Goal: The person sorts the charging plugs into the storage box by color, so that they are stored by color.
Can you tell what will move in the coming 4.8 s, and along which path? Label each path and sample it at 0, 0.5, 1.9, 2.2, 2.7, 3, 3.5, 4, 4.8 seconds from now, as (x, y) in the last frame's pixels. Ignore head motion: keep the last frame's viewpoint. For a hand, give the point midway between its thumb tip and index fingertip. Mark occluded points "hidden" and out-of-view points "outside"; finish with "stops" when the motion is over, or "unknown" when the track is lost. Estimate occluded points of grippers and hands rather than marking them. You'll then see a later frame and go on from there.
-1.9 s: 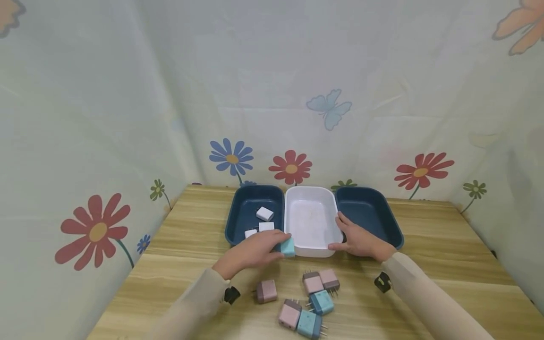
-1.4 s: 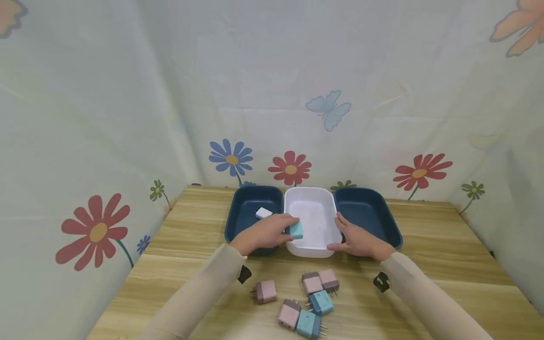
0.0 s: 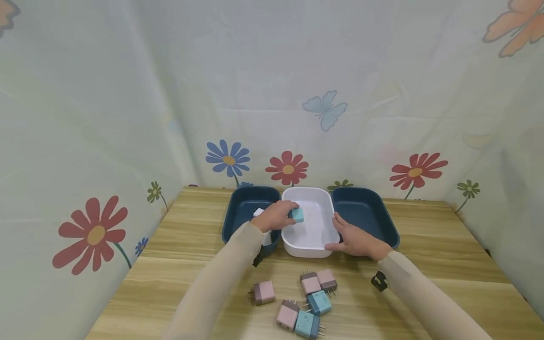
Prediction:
teal charging plug: (307, 325) (307, 325) (307, 325) (307, 325) (307, 325) (307, 325) (308, 325) (307, 324) (305, 302)
left hand: (292, 213) (295, 213) (293, 241) (299, 267) (303, 309) (304, 314) (301, 320) (304, 321) (301, 300)

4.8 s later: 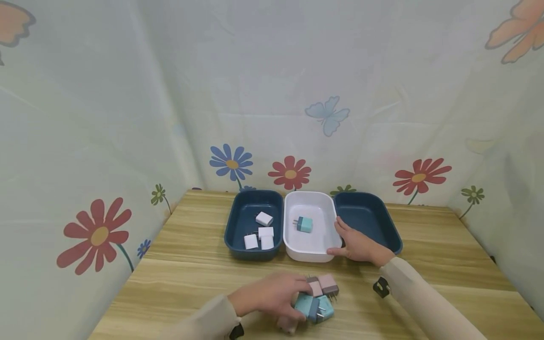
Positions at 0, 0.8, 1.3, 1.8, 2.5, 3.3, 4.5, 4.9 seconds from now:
teal charging plug: (307, 306) (298, 268) (295, 251) (295, 243) (299, 236) (298, 234) (299, 230) (297, 237)
left hand: (303, 304) (294, 267) (290, 251) (291, 242) (295, 235) (294, 232) (294, 227) (292, 227)

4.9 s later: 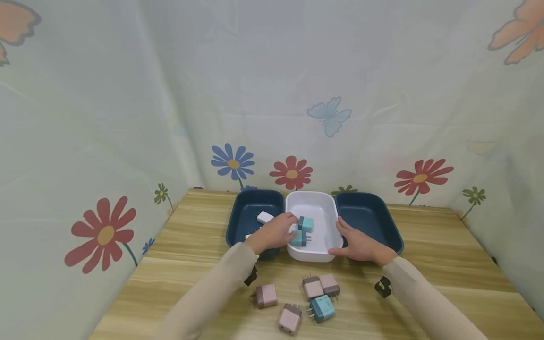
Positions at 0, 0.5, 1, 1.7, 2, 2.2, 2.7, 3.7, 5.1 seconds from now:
teal charging plug: (322, 308) (322, 308) (322, 308) (323, 307) (324, 307) (324, 308) (323, 308) (316, 300) (298, 246)
left hand: (293, 227) (301, 252) (313, 285) (321, 299) (321, 302) (320, 304) (318, 305) (312, 297) (294, 245)

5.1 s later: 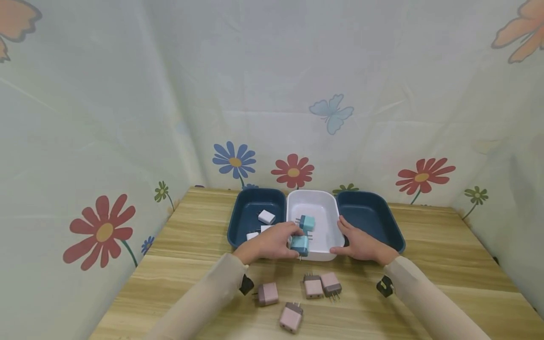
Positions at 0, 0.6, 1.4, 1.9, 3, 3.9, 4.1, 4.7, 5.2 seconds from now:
teal charging plug: (299, 245) (301, 231) (308, 233) (311, 237) (317, 244) stops
left hand: (296, 243) (298, 231) (303, 232) (307, 235) (298, 236) (288, 273) (282, 282) (269, 289) (268, 290)
right hand: (327, 233) (327, 233) (327, 232) (327, 232) (327, 232) (342, 225) (356, 225) (379, 229) (382, 233)

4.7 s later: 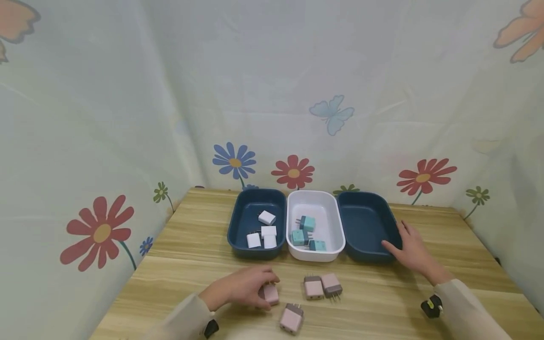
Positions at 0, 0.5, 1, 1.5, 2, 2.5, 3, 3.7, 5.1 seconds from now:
pink charging plug: (269, 294) (270, 293) (272, 285) (299, 265) (323, 249) (331, 235) (342, 229) (354, 225) (355, 225)
left hand: (270, 291) (268, 293) (270, 284) (296, 265) (320, 251) (328, 236) (338, 230) (347, 225) (347, 215)

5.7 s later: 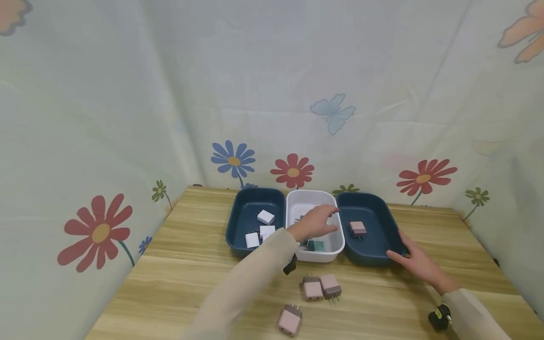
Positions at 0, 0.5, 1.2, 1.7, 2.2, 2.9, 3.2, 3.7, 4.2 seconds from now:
pink charging plug: (290, 320) (290, 320) (290, 320) (291, 321) (292, 320) (292, 309) (296, 296) (312, 275) (328, 255)
left hand: (331, 217) (322, 236) (300, 286) (287, 309) (285, 314) (286, 306) (290, 293) (305, 270) (321, 253)

